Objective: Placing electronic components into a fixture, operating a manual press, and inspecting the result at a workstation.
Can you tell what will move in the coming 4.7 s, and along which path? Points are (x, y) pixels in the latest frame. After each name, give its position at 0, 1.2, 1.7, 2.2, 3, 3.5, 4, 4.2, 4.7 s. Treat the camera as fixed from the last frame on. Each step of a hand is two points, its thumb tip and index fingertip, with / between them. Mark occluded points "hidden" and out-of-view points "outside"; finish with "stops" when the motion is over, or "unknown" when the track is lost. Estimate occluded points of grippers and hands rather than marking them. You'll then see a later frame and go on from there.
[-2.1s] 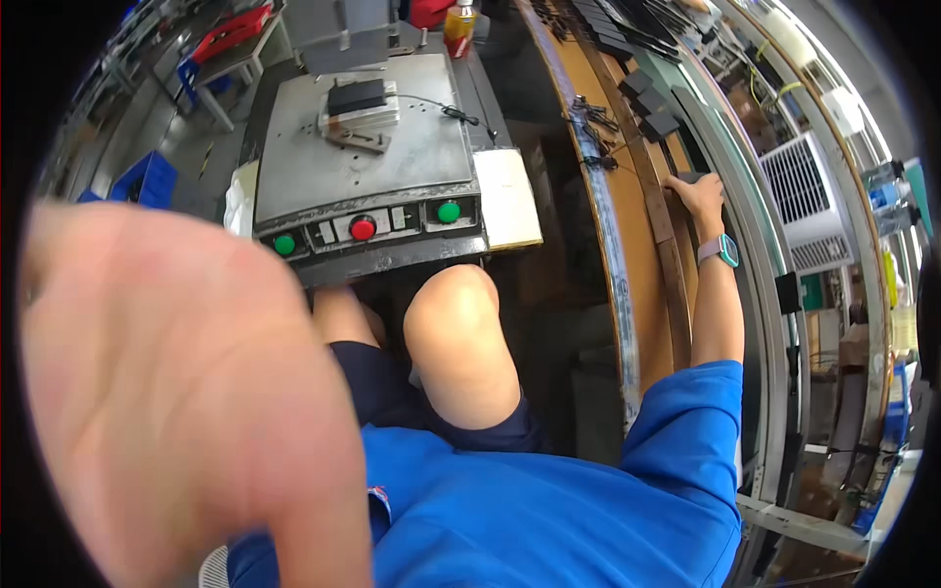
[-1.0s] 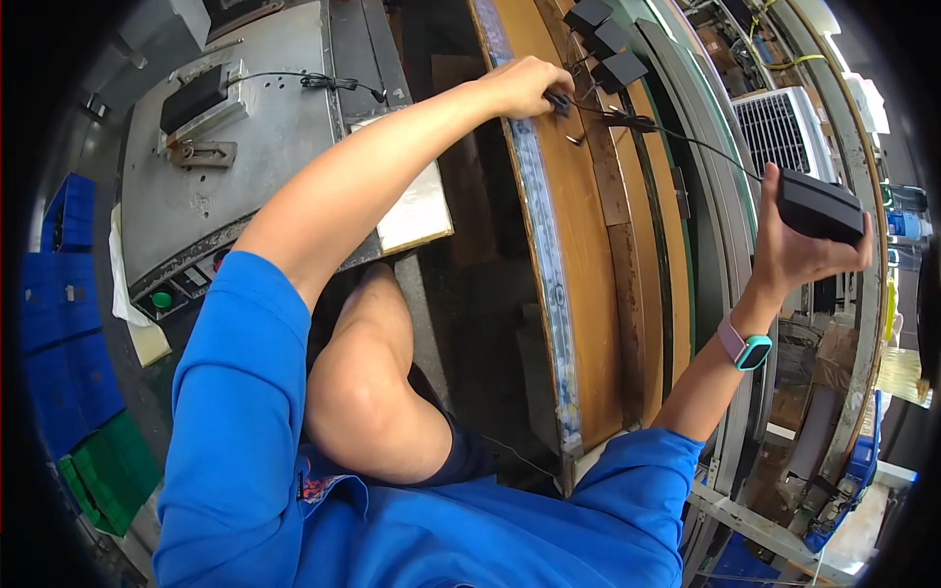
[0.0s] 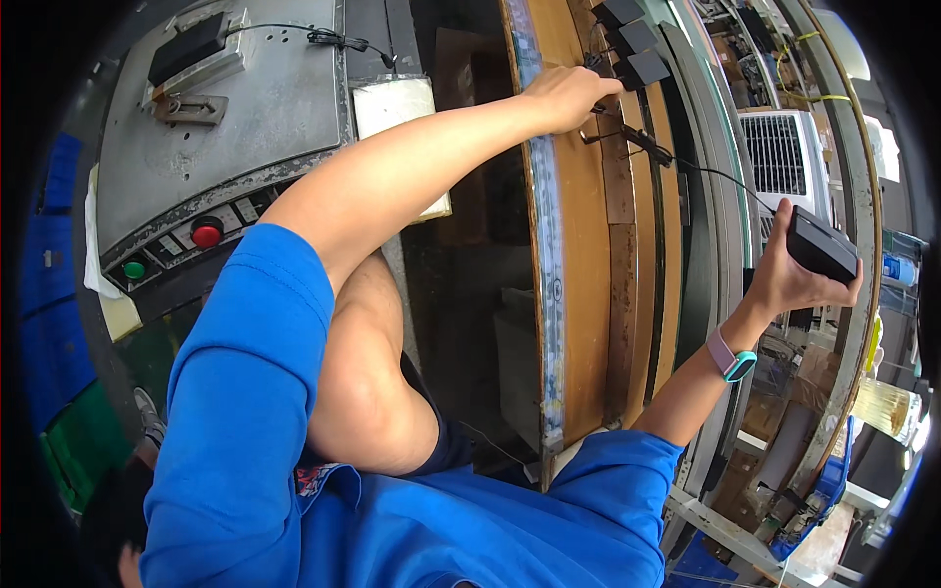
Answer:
black power adapter with cable: (822, 247) (809, 211) (790, 210) (838, 283) (678, 229) stops
left hand: (596, 117)/(604, 110) (633, 134)/(610, 124) (642, 132)/(621, 122) (636, 136)/(615, 127) (593, 151)/(597, 149) (597, 169)/(598, 161) (602, 176)/(608, 156) (590, 185)/(595, 142) (597, 196)/(589, 181)
right hand: (781, 195)/(850, 256) (765, 168)/(839, 205) (765, 176)/(838, 231) (808, 224)/(865, 298) (650, 225)/(700, 203) (572, 197)/(585, 183) (595, 186)/(601, 177) (598, 186)/(603, 179) (607, 194)/(614, 189)

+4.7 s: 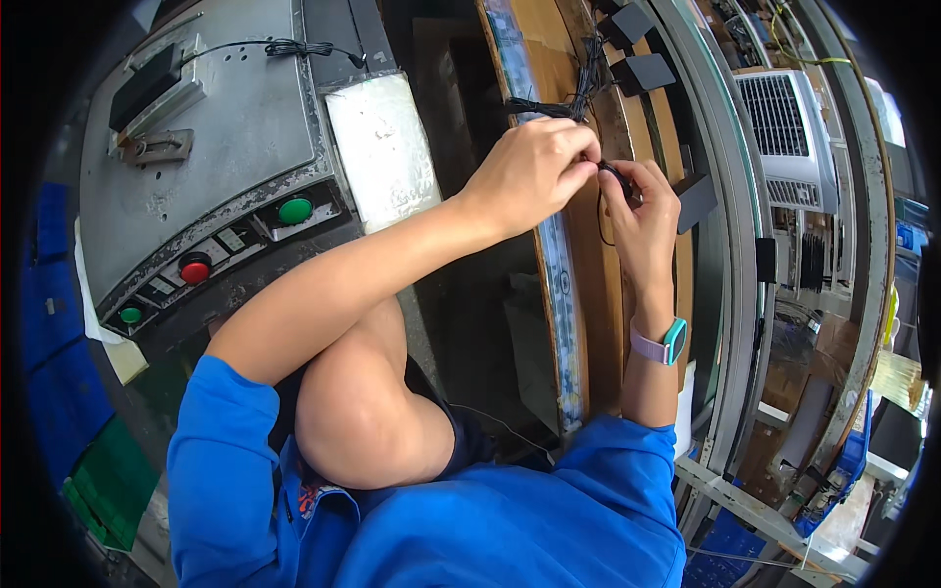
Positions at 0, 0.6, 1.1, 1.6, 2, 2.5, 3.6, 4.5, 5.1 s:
left hand: (596, 178)/(586, 163) (564, 163)/(562, 156) (547, 117)/(554, 96) (566, 30)/(563, 18) (558, 101)/(577, 78) (551, 149)/(551, 133) (549, 131)/(550, 117) (558, 139)/(558, 127) (550, 131)/(550, 122)
right hand: (607, 174)/(613, 167) (606, 152)/(608, 145) (590, 162)/(584, 158) (570, 156)/(560, 147) (572, 156)/(562, 147) (572, 152)/(567, 150) (583, 145)/(593, 153) (578, 151)/(593, 144) (570, 151)/(580, 145)

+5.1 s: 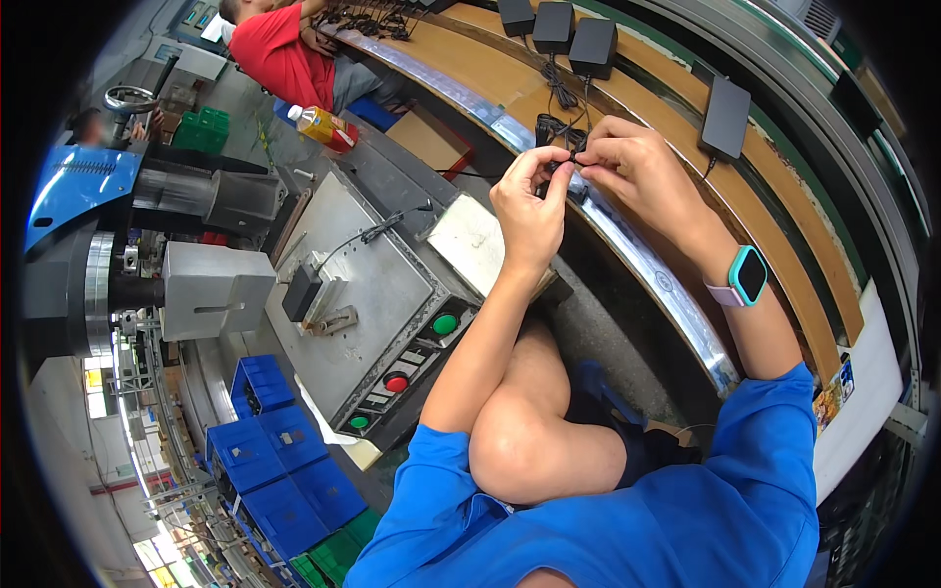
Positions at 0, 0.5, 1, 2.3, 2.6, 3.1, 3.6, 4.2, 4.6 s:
left hand: (569, 166)/(564, 159) (566, 165)/(563, 156) (570, 163)/(567, 154) (569, 160)/(562, 150) (569, 165)/(563, 156) (566, 166)/(566, 156) (574, 170)/(577, 160) stops
right hand: (590, 171)/(593, 160) (588, 171)/(588, 157) (590, 173)/(591, 155) (584, 170)/(591, 156) (581, 177)/(588, 161) (582, 176)/(592, 161) (593, 178)/(600, 167) (597, 186)/(609, 174) (591, 181)/(604, 168)

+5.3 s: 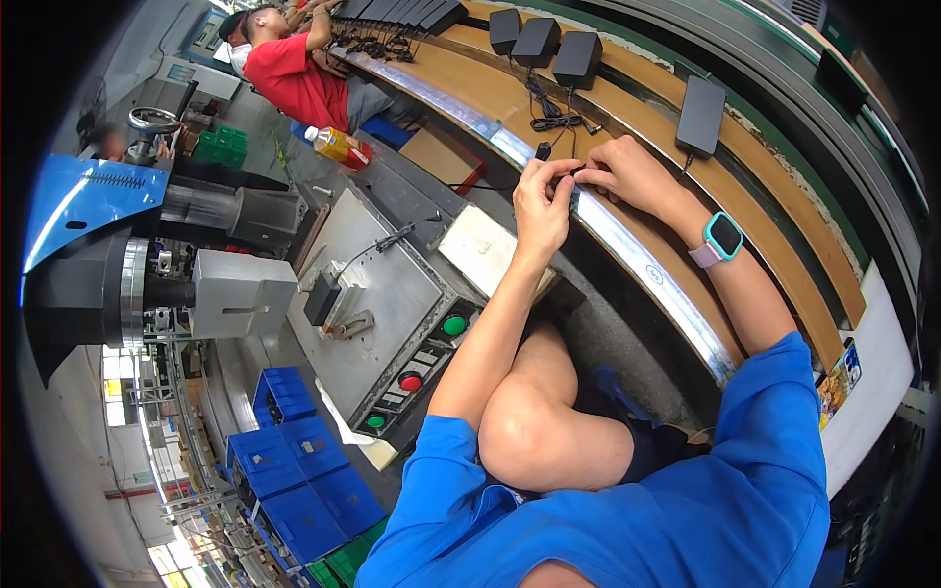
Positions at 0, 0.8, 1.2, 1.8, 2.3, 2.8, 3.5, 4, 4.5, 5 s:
black power adapter with cable: (322, 300) (322, 300) (322, 300) (322, 300) (322, 300) (322, 300) (322, 300) (322, 300) (328, 279) (397, 461)
black power adapter with cable: (700, 116) (700, 116) (700, 116) (700, 116) (700, 116) (700, 116) (711, 122) hidden (380, 168) (320, 303)
left hand: (571, 179)/(574, 166) (572, 178)/(571, 170) (560, 176)/(560, 165) (556, 171)/(563, 154) (568, 178)/(562, 159) (576, 191)/(562, 173) (591, 211)/(589, 205) (476, 399)/(467, 351) (327, 310)/(294, 289) (386, 460)/(382, 435)
right hand: (580, 179)/(599, 179) (578, 178)/(591, 178) (584, 174)/(593, 167) (580, 174)/(586, 175) (586, 146)/(582, 150) (596, 169)/(595, 167) (684, 91)/(711, 68) unknown

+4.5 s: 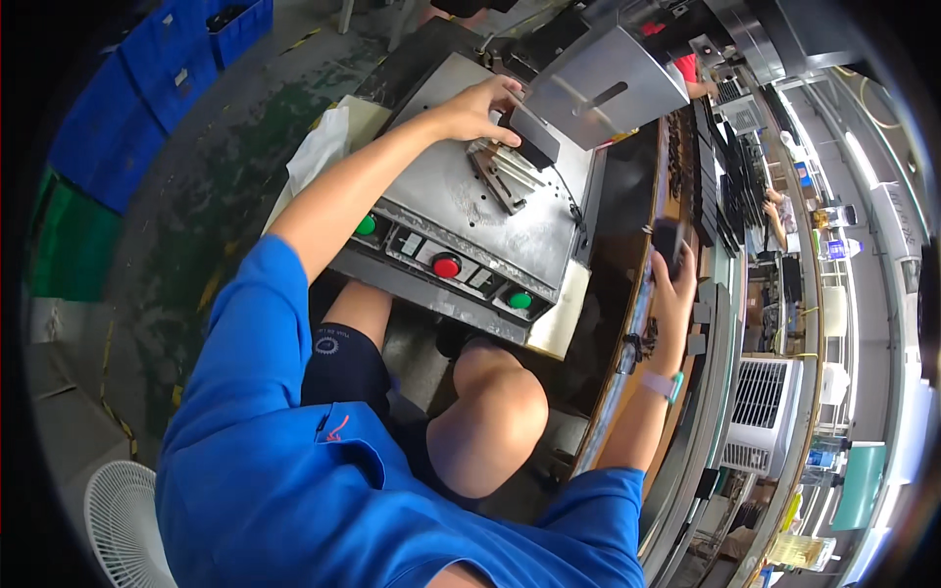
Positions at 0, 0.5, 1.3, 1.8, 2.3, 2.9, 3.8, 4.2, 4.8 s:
black power adapter with cable: (531, 135) (338, 278) (538, 237) (707, 484) (690, 486) hidden hidden hidden hidden
black power adapter with cable: (669, 247) (520, 135) hidden hidden hidden hidden (526, 141) (438, 172) (352, 261)
black power adapter with cable: (697, 344) (697, 344) (697, 344) (697, 344) (697, 344) (697, 344) (777, 347) (619, 194) (514, 133)
left hand: (509, 142)/(520, 91) (328, 260)/(342, 231) (522, 240)/(539, 193) (404, 337)/(412, 333) (415, 391)/(423, 364) (439, 400)/(459, 367) (509, 143)/(519, 94) (410, 150)/(453, 128) (365, 261)/(357, 215)
right hand: (654, 252)/(669, 236) (519, 150)/(524, 110) (544, 266)/(526, 232) (700, 483)/(719, 485) (688, 487)/(704, 494) (688, 347)/(716, 353) (753, 339)/(765, 327) (614, 191)/(611, 184) (515, 153)/(519, 116)

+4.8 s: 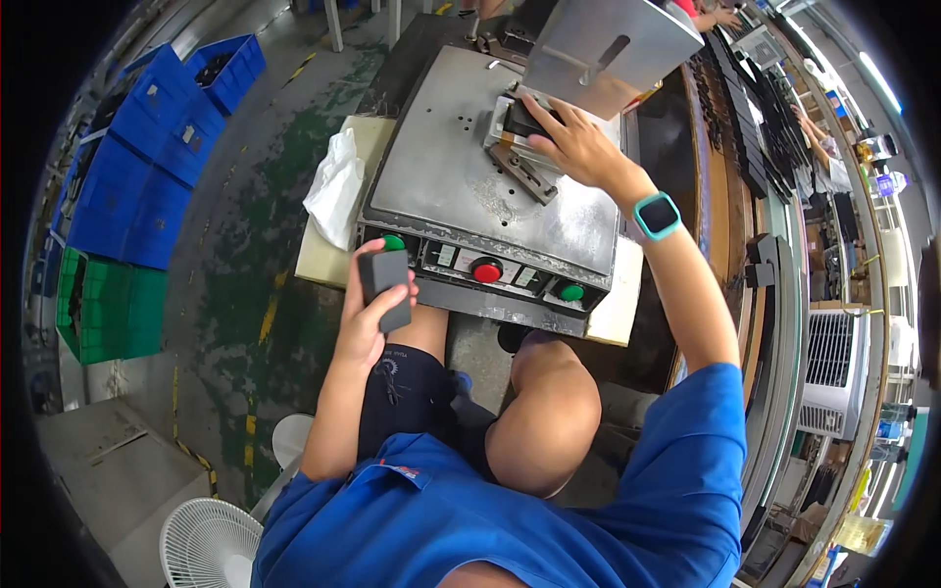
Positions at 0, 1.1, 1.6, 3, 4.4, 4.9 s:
black power adapter with cable: (385, 288) (395, 300) (399, 303) (405, 302) (766, 271) (762, 477)
left hand: (397, 287)/(383, 240) (418, 321)/(400, 267) (419, 325)/(403, 273) (429, 330)/(416, 266) (497, 359)/(513, 313) (435, 359)/(445, 352)
right hand: (536, 142)/(529, 101) (561, 142)/(547, 114) (564, 143)/(549, 112) (545, 164)/(550, 112) (750, 294)/(763, 271) (766, 457)/(776, 462)

